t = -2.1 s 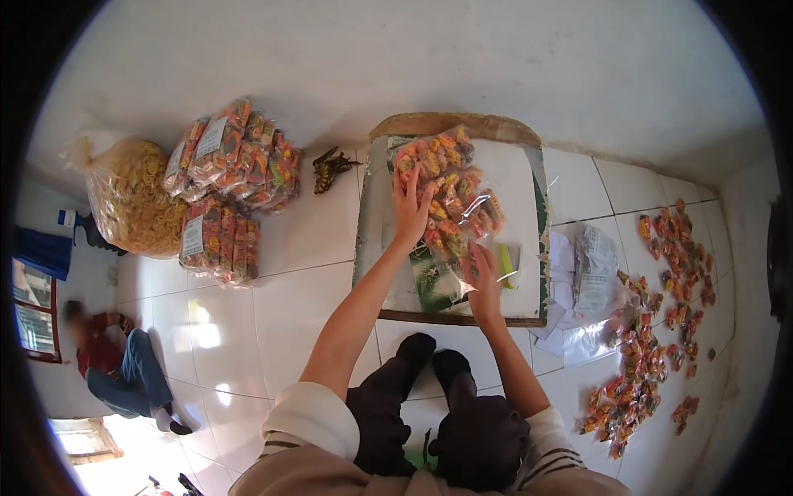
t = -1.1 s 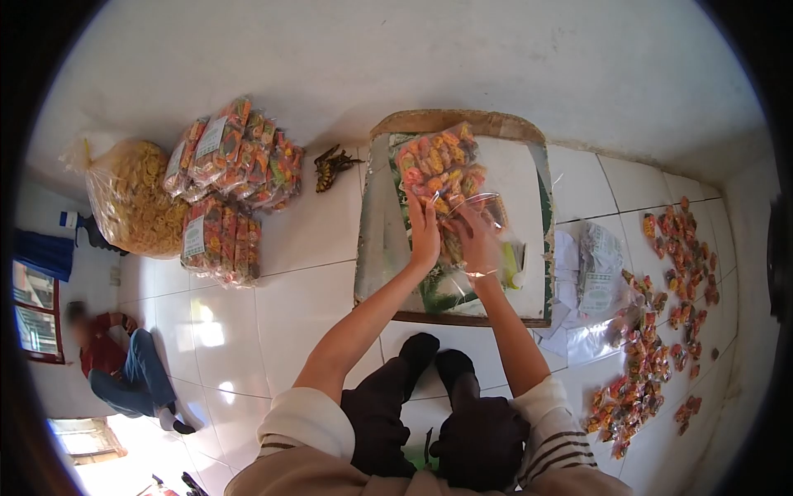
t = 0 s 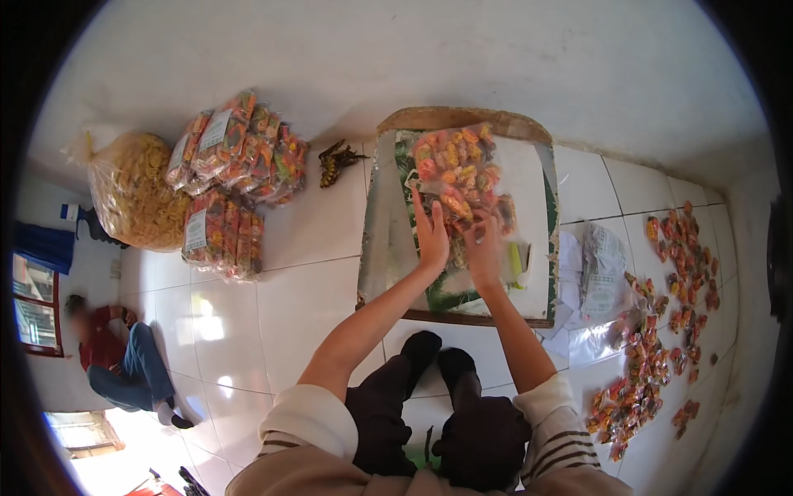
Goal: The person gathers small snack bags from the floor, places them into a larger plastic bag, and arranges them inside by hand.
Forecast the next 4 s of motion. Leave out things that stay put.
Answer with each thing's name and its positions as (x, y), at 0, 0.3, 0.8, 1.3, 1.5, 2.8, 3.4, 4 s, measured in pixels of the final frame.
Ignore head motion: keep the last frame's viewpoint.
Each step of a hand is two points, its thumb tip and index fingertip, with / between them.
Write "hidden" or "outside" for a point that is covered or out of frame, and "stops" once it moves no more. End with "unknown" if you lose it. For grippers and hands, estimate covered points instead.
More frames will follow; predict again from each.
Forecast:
small green and yellow snack packet: hidden hidden (466, 290) (481, 306) stops
left hand: (440, 202)/(417, 188) (457, 227)/(429, 206) (431, 216)/(416, 204) (444, 202)/(427, 191) (437, 185)/(419, 168) (444, 186)/(425, 162) stops
right hand: (470, 228)/(474, 216) (472, 236)/(479, 222) (474, 267)/(477, 240) (479, 247)/(484, 214) (464, 216)/(477, 185) (468, 203)/(477, 187) (484, 204)/(478, 182) (476, 195)/(474, 174)

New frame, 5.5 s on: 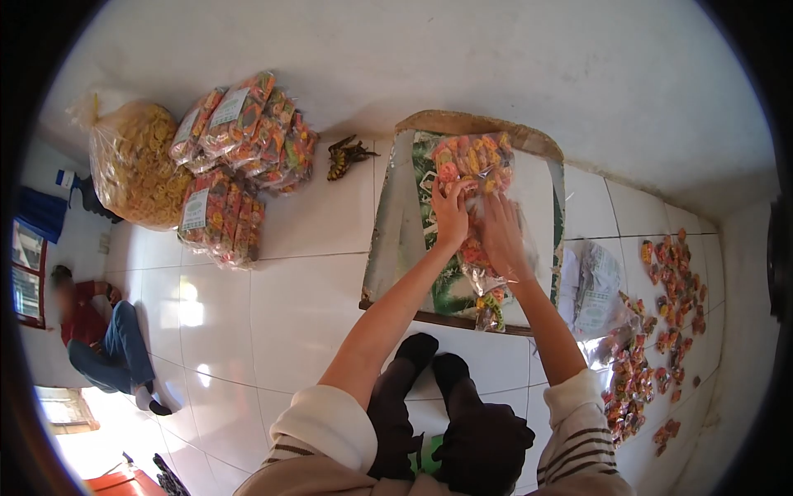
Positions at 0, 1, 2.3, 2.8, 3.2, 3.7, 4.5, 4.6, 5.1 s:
left hand: (461, 194)/(471, 184) (463, 194)/(473, 184) (469, 268)/(446, 241) (462, 268)/(449, 241) (456, 223)/(444, 213) (459, 226)/(439, 213) (465, 210)/(444, 186) (464, 210)/(443, 187) (458, 207)/(441, 189)
right hand: (487, 222)/(490, 197) (506, 227)/(510, 215) (512, 279)/(529, 260) (477, 282)/(487, 256) (472, 266)/(488, 240) (471, 245)/(481, 228) (487, 218)/(496, 213) (488, 216)/(496, 216) (484, 229)/(486, 206)

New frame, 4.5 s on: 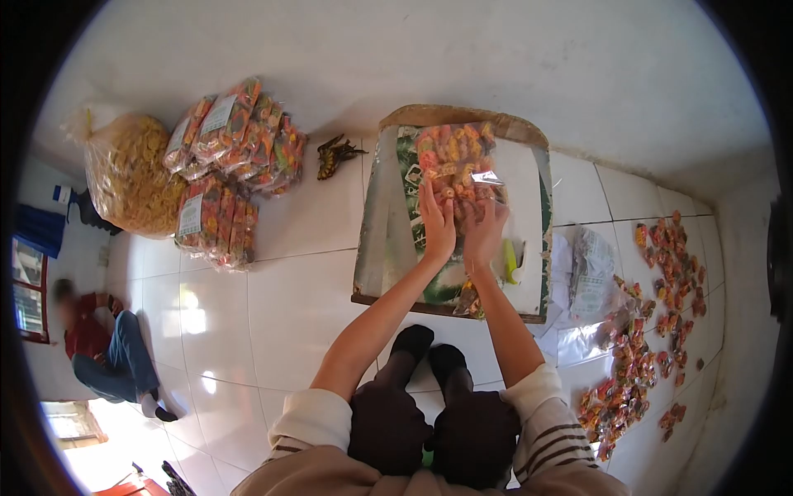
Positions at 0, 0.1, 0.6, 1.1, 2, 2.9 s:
small green and yellow snack packet: (468, 300) (468, 300) (468, 300) (468, 300) (468, 300) (498, 280)
left hand: (449, 199)/(427, 177) (448, 199)/(426, 179) (442, 197)/(425, 180) (451, 203)/(424, 184) (455, 202)/(431, 179) (429, 229)/(418, 215)
right hand: (471, 206)/(480, 201) (472, 205)/(480, 204) (469, 217)/(469, 194) (462, 221)/(462, 197) (494, 260)/(497, 235) (489, 276)/(497, 262)

